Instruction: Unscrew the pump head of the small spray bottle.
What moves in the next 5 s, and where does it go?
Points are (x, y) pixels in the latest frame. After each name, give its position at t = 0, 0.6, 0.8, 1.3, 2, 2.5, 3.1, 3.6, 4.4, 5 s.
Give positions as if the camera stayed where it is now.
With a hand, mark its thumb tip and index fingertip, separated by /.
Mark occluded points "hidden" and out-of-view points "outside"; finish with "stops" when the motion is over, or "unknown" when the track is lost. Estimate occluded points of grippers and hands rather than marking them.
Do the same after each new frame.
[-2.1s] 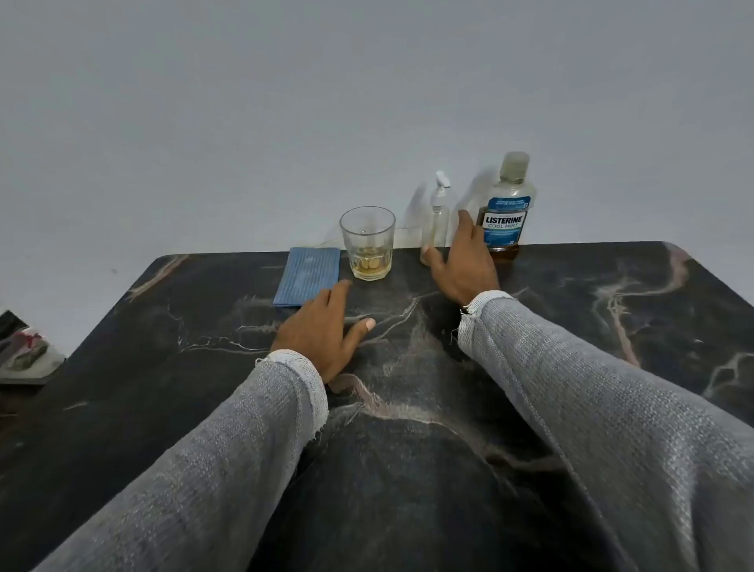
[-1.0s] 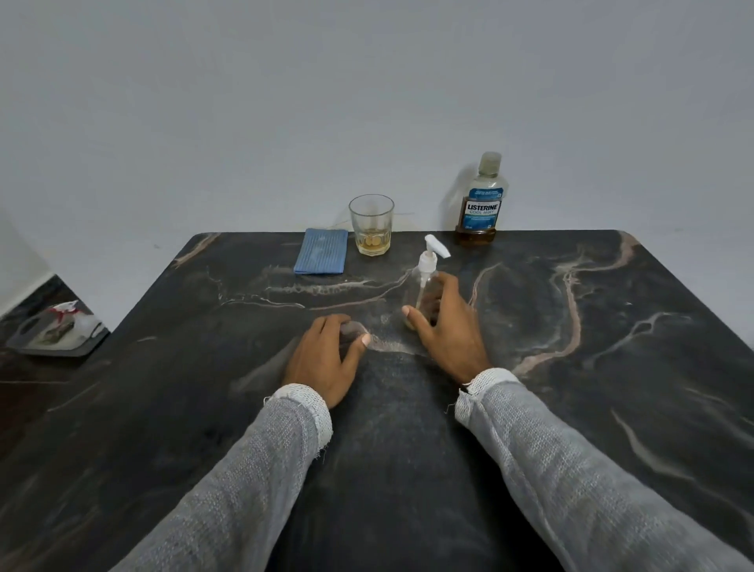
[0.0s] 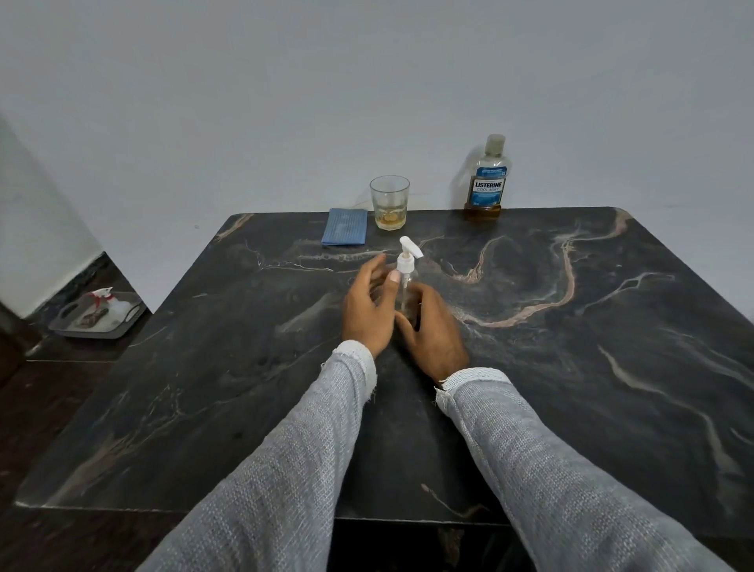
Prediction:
white pump head with tube: (406, 257) (405, 257) (407, 256) (405, 256) (405, 256) (405, 258) (405, 255) (404, 256) (406, 257) (381, 173)
left hand: (394, 273)/(388, 256) (423, 267)/(408, 258) (429, 266)/(406, 257) (406, 265)/(408, 254) (416, 273)/(404, 243) (416, 277)/(408, 253) (415, 277)/(397, 257) (416, 276)/(400, 249) (407, 269)/(406, 248) (391, 187)/(381, 172)

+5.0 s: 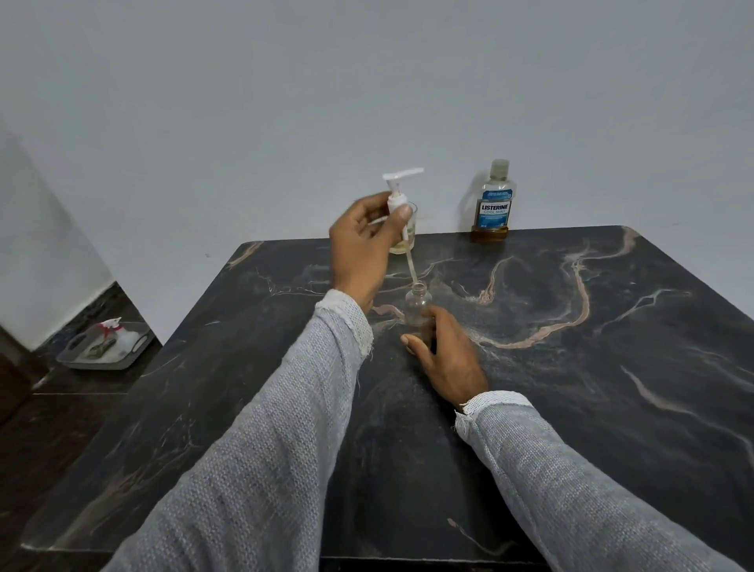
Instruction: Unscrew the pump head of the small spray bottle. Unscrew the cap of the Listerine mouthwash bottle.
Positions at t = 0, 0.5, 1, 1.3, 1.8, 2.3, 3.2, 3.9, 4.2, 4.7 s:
white pump head with tube: (397, 198) (364, 256) (361, 300) (361, 303) (361, 305) (362, 311) stops
Listerine mouthwash bottle: (495, 209) (495, 209) (495, 209) (495, 209) (495, 209) (495, 209) (492, 205) (496, 225) (510, 256) (508, 329)
translucent mouthwash cap: (500, 169) (500, 169) (500, 169) (500, 169) (500, 169) (500, 169) (498, 169) (504, 181) (524, 201) (524, 267)
left hand: (406, 211)/(396, 197) (374, 261)/(367, 262) (370, 303)/(362, 305) (370, 302)/(362, 304) (373, 307)/(354, 299) (385, 282)/(367, 263) (424, 241)/(412, 221) (405, 260)/(395, 238) (391, 290)/(381, 265) (422, 364)/(410, 333)
right hand: (404, 334)/(422, 307) (403, 335)/(421, 310) (403, 335)/(420, 309) (402, 335)/(421, 308) (401, 337)/(423, 304) (442, 298)/(451, 283) (469, 205)/(514, 183) (478, 221)/(516, 191) (491, 250)/(535, 214) (484, 327)/(535, 275)

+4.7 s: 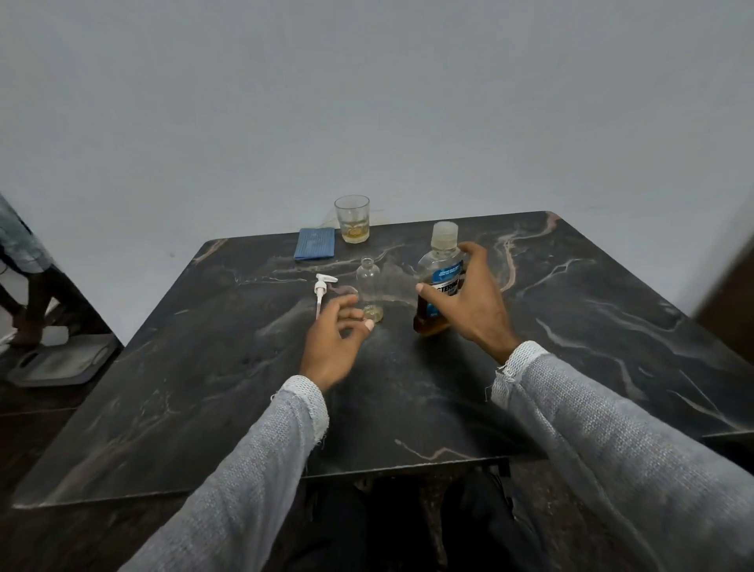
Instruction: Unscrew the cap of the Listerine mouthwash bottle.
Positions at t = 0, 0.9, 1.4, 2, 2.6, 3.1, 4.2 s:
Listerine mouthwash bottle: (439, 289) (424, 306) (427, 309) (421, 309) (425, 309) stops
translucent mouthwash cap: (444, 235) (431, 257) (423, 247) (423, 252) (421, 253) (427, 254) (430, 253)
left hand: (370, 323)/(360, 298) (436, 334)/(425, 312) (435, 335)/(427, 310) (434, 333)/(426, 315) (432, 334)/(429, 309) (438, 336)/(426, 316) (439, 340)/(434, 313)
right hand: (418, 287)/(457, 244) (407, 255)/(440, 229) (383, 238)/(402, 244) (388, 239)/(409, 239) (386, 257)/(393, 264) (390, 245)/(414, 253) (409, 261)/(422, 247)

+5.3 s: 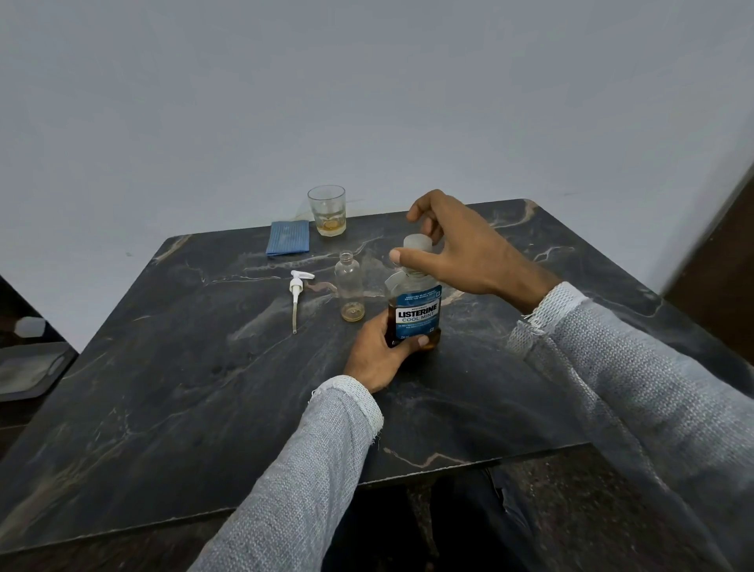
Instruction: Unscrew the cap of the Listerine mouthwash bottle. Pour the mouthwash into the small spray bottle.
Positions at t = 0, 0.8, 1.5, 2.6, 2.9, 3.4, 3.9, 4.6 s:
Listerine mouthwash bottle: (415, 308) (415, 306) (413, 306) (412, 304) (411, 302) (414, 307) (410, 303) (408, 267)
translucent mouthwash cap: (417, 245) (422, 239) (489, 246) (490, 300) stops
left hand: (426, 338)/(414, 308) (429, 338)/(418, 308) (425, 341)/(417, 312) (425, 342)/(416, 314) (427, 343)/(414, 311) (346, 317)/(342, 314) (362, 304)/(333, 278) (367, 310)/(351, 287)
right hand: (393, 252)/(407, 220) (417, 234)/(400, 233) (476, 244)/(486, 235) (484, 300)/(501, 281) (450, 312)/(463, 279) (401, 325)/(421, 278) (399, 315)/(416, 282) (398, 281)/(412, 241)

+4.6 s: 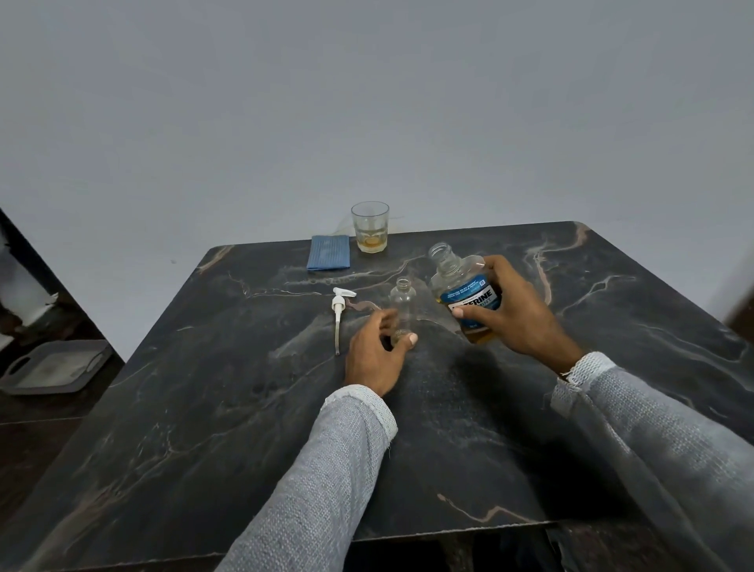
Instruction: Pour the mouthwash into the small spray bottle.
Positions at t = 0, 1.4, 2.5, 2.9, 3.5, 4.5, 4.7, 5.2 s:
Listerine mouthwash bottle: (467, 295) (462, 275) (461, 267) (461, 265) (461, 261) stops
right hand: (456, 310)/(471, 267) (459, 293)/(459, 248) (463, 286)/(458, 240) (464, 283)/(458, 239) (465, 278)/(458, 234) (469, 274)/(461, 231) stops

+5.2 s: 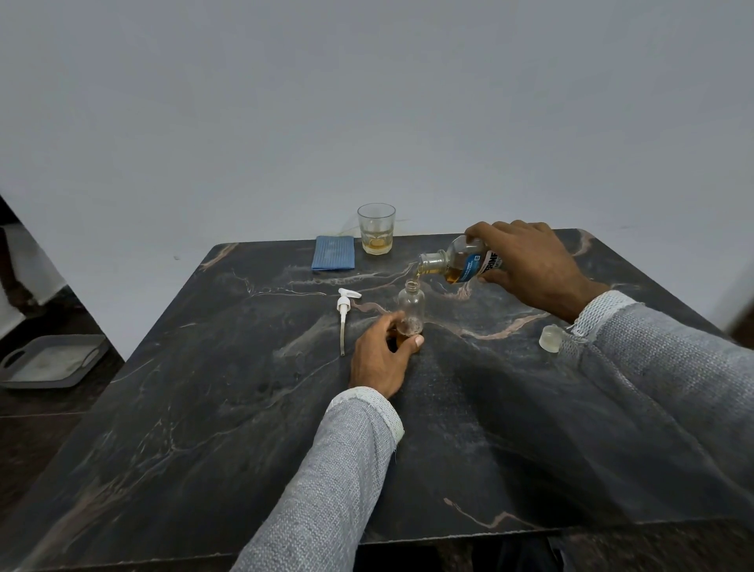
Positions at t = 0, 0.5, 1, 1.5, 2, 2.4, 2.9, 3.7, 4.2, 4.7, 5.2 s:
right hand: (478, 276)/(470, 233) (476, 277)/(468, 234) (476, 275)/(467, 233) (477, 275)/(468, 231) (477, 275)/(469, 232) (478, 277)/(470, 235) (478, 273)/(470, 230) (479, 268)/(469, 225) (480, 265)/(469, 224) (479, 261)/(466, 221) (464, 289)/(467, 242)

